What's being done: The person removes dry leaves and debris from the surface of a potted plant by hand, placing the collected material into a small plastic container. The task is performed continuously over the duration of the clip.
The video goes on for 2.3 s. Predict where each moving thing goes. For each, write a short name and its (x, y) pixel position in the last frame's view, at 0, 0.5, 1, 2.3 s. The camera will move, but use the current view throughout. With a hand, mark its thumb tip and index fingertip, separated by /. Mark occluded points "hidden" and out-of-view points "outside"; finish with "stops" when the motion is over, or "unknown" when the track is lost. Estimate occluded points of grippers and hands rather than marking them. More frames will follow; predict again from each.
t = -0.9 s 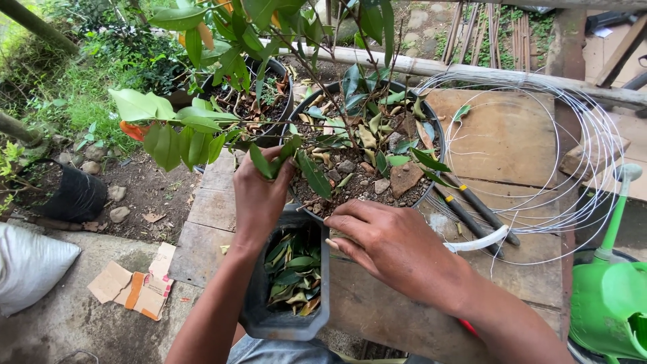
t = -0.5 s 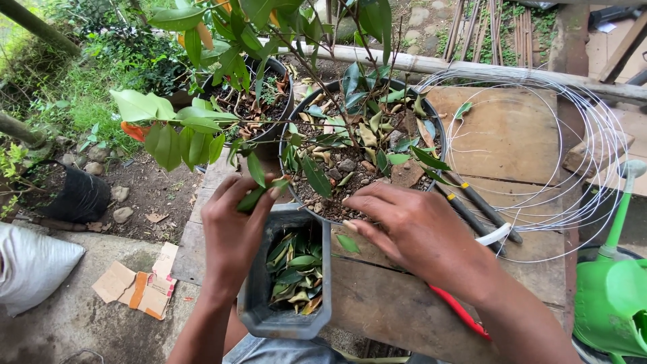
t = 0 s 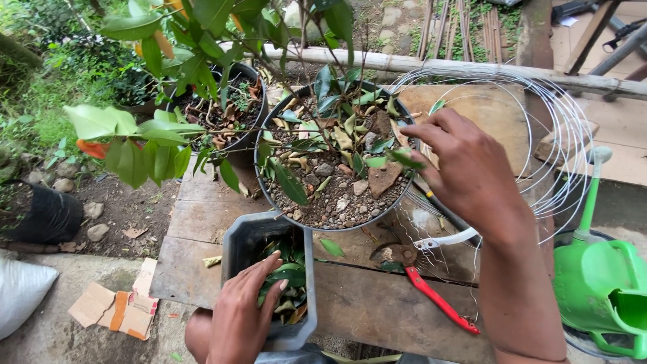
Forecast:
small bunch of dark green leaves: (286, 278) (293, 280) (273, 283) (279, 295)
left hand: (284, 284)/(278, 253) (305, 281)/(304, 261) (296, 263)/(285, 233) (245, 255)/(223, 242)
right hand: (408, 161)/(403, 129) (403, 145)/(392, 125) (427, 154)/(422, 136) (396, 141)/(406, 122)

